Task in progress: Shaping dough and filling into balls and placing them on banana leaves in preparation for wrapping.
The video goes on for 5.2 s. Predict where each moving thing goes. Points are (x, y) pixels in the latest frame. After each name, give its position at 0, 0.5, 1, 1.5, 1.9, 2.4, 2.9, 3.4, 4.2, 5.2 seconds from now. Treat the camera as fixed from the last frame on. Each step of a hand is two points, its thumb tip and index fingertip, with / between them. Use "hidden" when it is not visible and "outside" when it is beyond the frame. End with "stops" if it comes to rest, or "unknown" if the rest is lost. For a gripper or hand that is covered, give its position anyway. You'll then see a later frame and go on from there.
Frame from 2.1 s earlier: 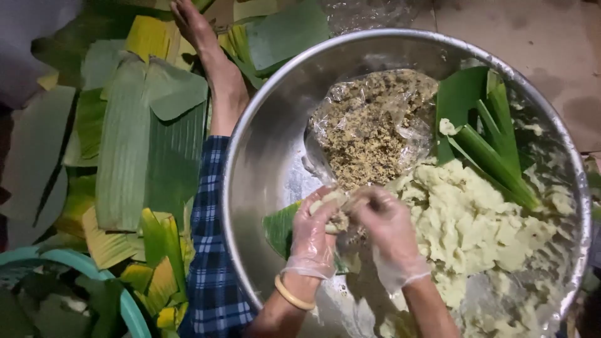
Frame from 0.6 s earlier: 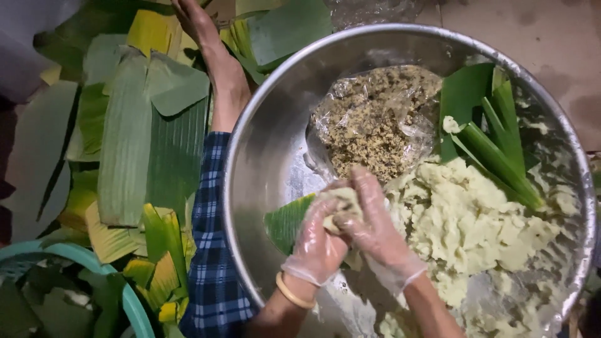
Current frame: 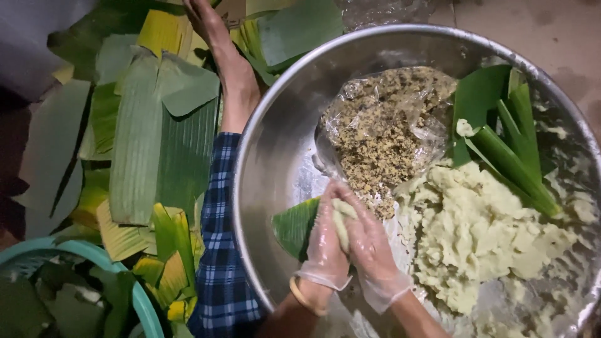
filled dough ball: (342, 223) (344, 218) (359, 211) (322, 244) (336, 221) (326, 221) (315, 222) (322, 224) (314, 229) hidden
yellow-edged banana leaf piece: (295, 226) (295, 226) (322, 246) (318, 244) (323, 243) (321, 210) (325, 211) (330, 225) (323, 220) (313, 220)
left hand: (329, 189)/(348, 180) (320, 193)/(341, 175) (286, 209)/(286, 210) (296, 224)/(297, 222) (326, 223)/(324, 208) (322, 211)/(345, 216) (303, 204)/(312, 215) (319, 198)/(327, 208) (310, 198)/(315, 214) (309, 206)/(321, 206)
right hand: (330, 223)/(325, 181) (335, 215)/(328, 197) (346, 204)/(344, 192) (317, 252)/(308, 244) (323, 227)/(319, 211) (327, 221)/(328, 188) (311, 240)/(309, 202) (336, 224)/(336, 226) (329, 236)/(326, 201) (306, 244)/(311, 213)

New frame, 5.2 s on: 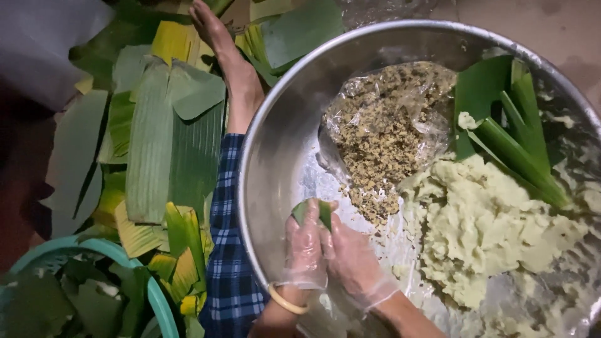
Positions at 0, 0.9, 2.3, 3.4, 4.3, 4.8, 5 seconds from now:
yellow-edged banana leaf piece: (316, 216) (320, 230) (336, 255) hidden hidden hidden hidden
dark green banana leaf square: (480, 93) (480, 93) (480, 93) (480, 93) (515, 75) (302, 190) (307, 191)
left hand: (313, 203)/(325, 203) (309, 198)/(331, 209) (309, 215)/(319, 196) (275, 232)/(274, 206) (330, 227)/(331, 217) (284, 184)/(279, 159) (281, 184)/(282, 165)
right hand: (311, 240)/(316, 209) (315, 231)/(311, 227) (345, 275)/(338, 265) (413, 286)/(406, 252) (514, 124)/(499, 105) (358, 203)/(361, 184) (375, 248)/(379, 227)

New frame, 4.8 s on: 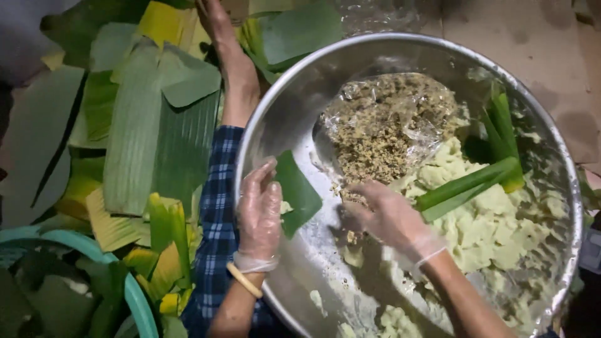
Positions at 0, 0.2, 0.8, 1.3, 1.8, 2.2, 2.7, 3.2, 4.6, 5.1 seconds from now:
rolled banana leaf strip: (466, 189) (466, 189) (493, 136) (481, 138) stops
filled dough ball: hidden hidden hidden hidden hidden hidden (388, 333) hidden (339, 229) (308, 224)
left hand: (278, 187)/(272, 162) (275, 186)/(276, 168) (283, 192)/(285, 173) (289, 193)/(293, 177) (288, 196)/(294, 178) (293, 198)/(298, 181) (294, 202)/(301, 185) (359, 227)/(363, 207) (329, 213)/(335, 199) (304, 206)/(305, 194)
right hand: (345, 208)/(346, 190) (354, 252)/(358, 232) (504, 159)/(509, 111) (385, 269)/(394, 272) (346, 285)/(352, 271) outside/(371, 337) (381, 336)/(376, 320) outside/(377, 325) (341, 239)/(342, 209) (370, 223)/(368, 209)

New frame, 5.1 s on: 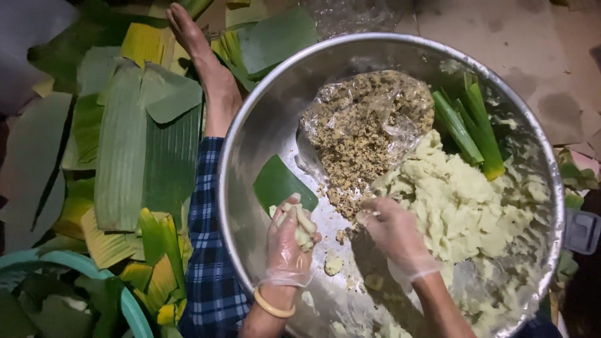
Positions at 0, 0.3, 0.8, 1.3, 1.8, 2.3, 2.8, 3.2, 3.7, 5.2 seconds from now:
filled dough ball: (300, 225) (315, 220) (338, 201) (340, 205) (351, 194) (339, 200) (334, 202) (349, 197) (349, 198) (347, 210)
left hand: (295, 207)/(295, 196) (319, 213)/(311, 190) (327, 180)/(329, 174) (340, 192)/(336, 183) (342, 193)/(344, 168) (312, 177)/(335, 168) (341, 191)/(335, 174) (333, 185)/(351, 179) (351, 194)/(349, 176) (281, 176)/(255, 161)
right hand: (360, 219)/(358, 206) (358, 209)/(358, 210) (366, 207)/(366, 190) (338, 214)/(336, 202) (350, 198)/(342, 183) (341, 206)/(338, 182) (344, 214)/(348, 216) (346, 211)/(344, 185) (353, 205)/(350, 194) (351, 193)/(338, 190)

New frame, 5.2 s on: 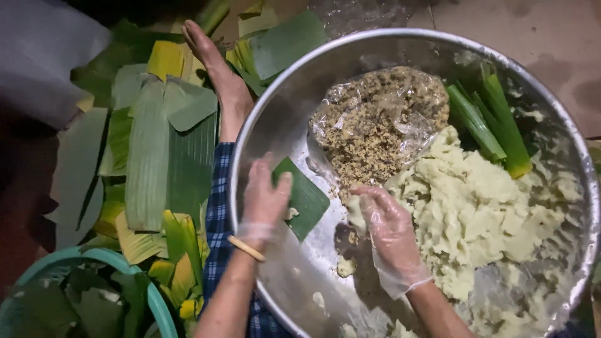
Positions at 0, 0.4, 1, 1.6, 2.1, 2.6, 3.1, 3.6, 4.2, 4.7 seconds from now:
dark green banana leaf square: (303, 198) (324, 212) (328, 230) (349, 177) (340, 193) (333, 195) (317, 214) (302, 208) (308, 208) (319, 216)
filled dough ball: (357, 211) (363, 206) (355, 205) (361, 197) (342, 204) (328, 205) (318, 222) (309, 217) (315, 217) (326, 226)
left hand: (294, 177)/(270, 162) (306, 187)/(306, 171) (314, 213)/(305, 215) (343, 191)/(349, 185) (341, 174)/(346, 183) (320, 183)/(333, 199) (291, 184)/(322, 209) (284, 190)/(297, 214) (290, 187)/(307, 219) (317, 194)/(327, 221)
right hand: (361, 194)/(349, 190) (360, 197)/(349, 187) (352, 209)/(346, 192) (356, 205)/(355, 184) (349, 214)/(340, 181) (359, 190)/(359, 165) (361, 196)/(361, 186) (363, 208)/(357, 195) (340, 253)/(342, 245) (386, 223)/(379, 215)

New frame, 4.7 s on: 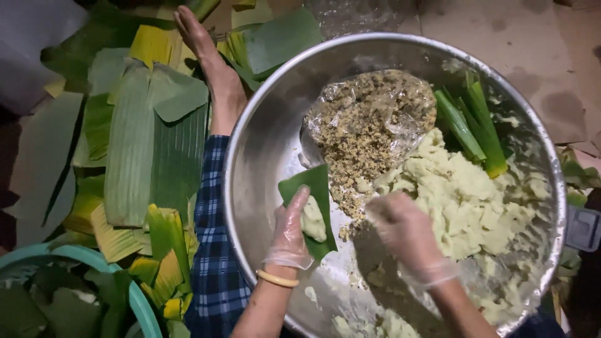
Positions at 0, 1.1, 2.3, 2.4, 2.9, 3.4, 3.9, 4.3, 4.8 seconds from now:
dark green banana leaf square: (312, 207) (314, 223) (322, 245) (304, 243) (292, 228) (316, 226) (316, 252) (312, 254) (319, 229)
filled dough ball: (313, 220) (313, 232) (321, 265) (307, 260) (310, 254) (314, 248) (338, 244) (327, 245) hidden
left hand: (304, 188)/(314, 214) (302, 202)/(304, 228) (312, 232)/(315, 244) (297, 228)/(297, 234) (300, 232)/(308, 219) (283, 222)/(315, 213) (287, 225)/(310, 209) (289, 225)/(317, 211) (296, 229)/(314, 230)
right hand: (370, 215)/(363, 208) (362, 294)/(363, 297) (350, 289)/(346, 249) (365, 278)/(355, 257) (300, 258)/(303, 218) (319, 270)/(318, 235) (338, 241)/(337, 213) (313, 254)/(321, 221) (317, 275)/(305, 234)

